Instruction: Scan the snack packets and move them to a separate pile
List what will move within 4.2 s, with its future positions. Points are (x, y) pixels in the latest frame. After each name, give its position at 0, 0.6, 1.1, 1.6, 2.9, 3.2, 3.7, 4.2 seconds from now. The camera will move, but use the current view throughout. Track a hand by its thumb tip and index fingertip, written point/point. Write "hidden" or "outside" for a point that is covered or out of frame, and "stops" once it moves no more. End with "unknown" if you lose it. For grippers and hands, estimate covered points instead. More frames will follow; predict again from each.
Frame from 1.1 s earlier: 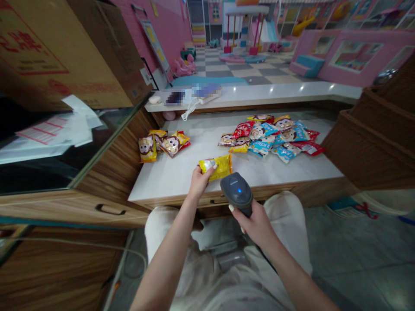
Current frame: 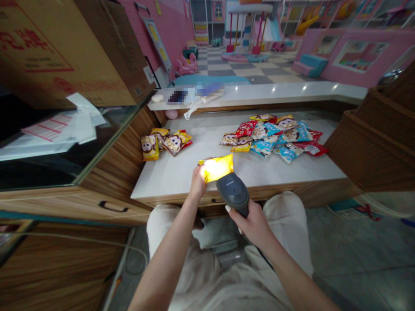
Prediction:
gray handheld barcode scanner: (233, 191) (234, 191) (235, 191) (241, 193) (251, 189) (244, 192) (241, 191) (237, 189)
yellow snack packet: (217, 168) (216, 165) (216, 165) (165, 136) (171, 139) stops
yellow snack packet: (229, 139) (229, 139) (229, 139) (229, 139) (222, 141) (220, 153) (222, 161) (222, 162)
left hand: (209, 163)/(213, 161) (209, 162)/(212, 158) (209, 163)/(213, 159) (169, 139)/(166, 132) (219, 149)/(222, 139) (213, 157)/(213, 152) (214, 162)/(216, 155) (215, 164)/(218, 158)
right hand: (229, 209)/(232, 212) (229, 209)/(231, 209) (230, 209)/(233, 212) (234, 207)/(236, 210) (245, 204)/(247, 208) (241, 208)/(241, 209) unknown

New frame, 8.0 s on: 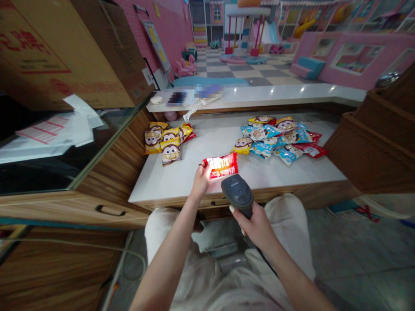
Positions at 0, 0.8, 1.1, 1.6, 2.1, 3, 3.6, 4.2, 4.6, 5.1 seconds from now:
gray handheld barcode scanner: (237, 193) (242, 194) (241, 194) (247, 193) (247, 193) (248, 192) (247, 192) (248, 194) (258, 192) (269, 190)
red snack packet: hidden (180, 150) (153, 146) (154, 155) stops
yellow snack packet: (243, 145) (243, 145) (243, 145) (243, 145) (244, 146) (222, 162) (222, 162) (174, 137) (173, 136) (169, 142)

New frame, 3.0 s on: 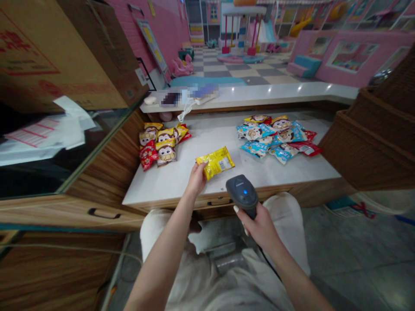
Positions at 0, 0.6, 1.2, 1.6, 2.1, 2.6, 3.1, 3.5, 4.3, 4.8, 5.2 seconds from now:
gray handheld barcode scanner: (242, 193) (242, 193) (242, 194) (253, 192) (263, 190) (265, 188) (245, 193) (236, 190) (238, 191) (242, 192) (247, 192)
yellow snack packet: (216, 162) (216, 162) (167, 138) (167, 137) (164, 145) stops
blue snack packet: (259, 132) (259, 132) (259, 132) (259, 132) (259, 132) (247, 130) (219, 158) (218, 158) (214, 158) (159, 135) (156, 136)
left hand: (208, 161)/(207, 158) (208, 161)/(207, 159) (167, 142)/(164, 134) (179, 148)/(170, 135) (245, 145)/(253, 131) (243, 138)/(243, 128) (212, 161)/(209, 161) (208, 159)/(209, 161) (205, 158)/(206, 160) (163, 141)/(156, 132) (190, 144)/(184, 129)

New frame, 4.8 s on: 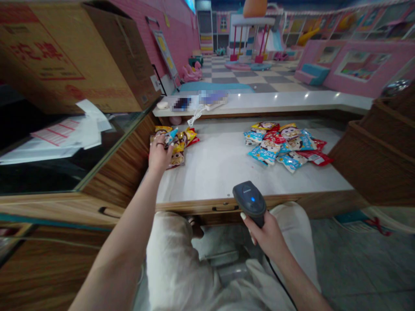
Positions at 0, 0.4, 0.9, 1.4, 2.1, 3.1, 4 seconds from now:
gray handheld barcode scanner: (250, 200) (255, 199) (276, 200) (269, 202) (252, 201) stops
blue snack packet: (262, 155) (262, 155) (267, 155) (244, 156) (225, 168) (217, 162) (149, 152)
left hand: (174, 144)/(167, 135) (199, 148)/(195, 133) (271, 166)/(278, 153) (244, 157)/(241, 150) (223, 167)/(220, 163) (208, 160)/(210, 159) (179, 142)/(169, 127)
right hand: (242, 215)/(244, 218) (247, 214)/(251, 221) (267, 216)/(272, 223) (261, 216)/(265, 224) (246, 217)/(247, 219) stops

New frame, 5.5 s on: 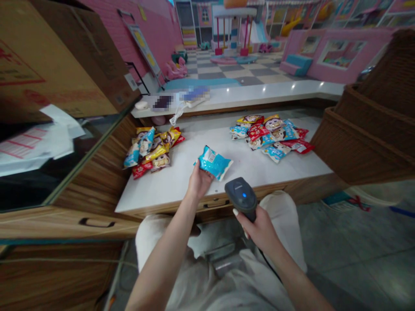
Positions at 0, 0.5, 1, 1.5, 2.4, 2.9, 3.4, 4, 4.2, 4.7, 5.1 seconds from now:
gray handheld barcode scanner: hidden (236, 194) (234, 192) (235, 193) (244, 192) (251, 191) (257, 191) (247, 194) (243, 195) stops
blue snack packet: (215, 162) (215, 166) (213, 166) (213, 166) (182, 152) stops
blue snack packet: (239, 131) (239, 131) (239, 131) (239, 131) (239, 131) (239, 131) (239, 131) (216, 161) stops
left hand: (201, 156)/(210, 156) (211, 160)/(211, 159) (212, 160)/(212, 160) (212, 160)/(212, 160) (185, 160)/(191, 153) (235, 143)/(237, 129) (239, 140)/(241, 131) (205, 157)/(206, 159) stops

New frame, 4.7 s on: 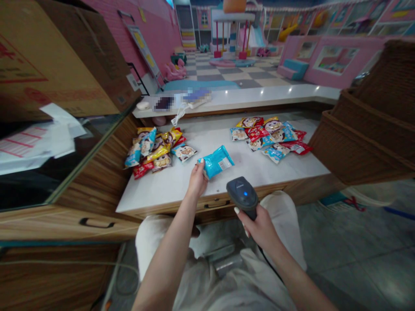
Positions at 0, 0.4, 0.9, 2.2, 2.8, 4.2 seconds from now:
gray handheld barcode scanner: (243, 194) (243, 195) (250, 194) hidden (252, 200) (234, 195)
blue snack packet: (217, 162) (217, 162) (184, 140) (181, 151) stops
blue snack packet: (239, 134) (239, 134) (239, 134) (237, 140) (217, 166) (217, 169)
left hand: (206, 156)/(207, 159) (206, 157)/(206, 159) (187, 147)/(185, 139) (237, 151)/(241, 140) (207, 163)/(211, 163) (210, 165)/(211, 164)

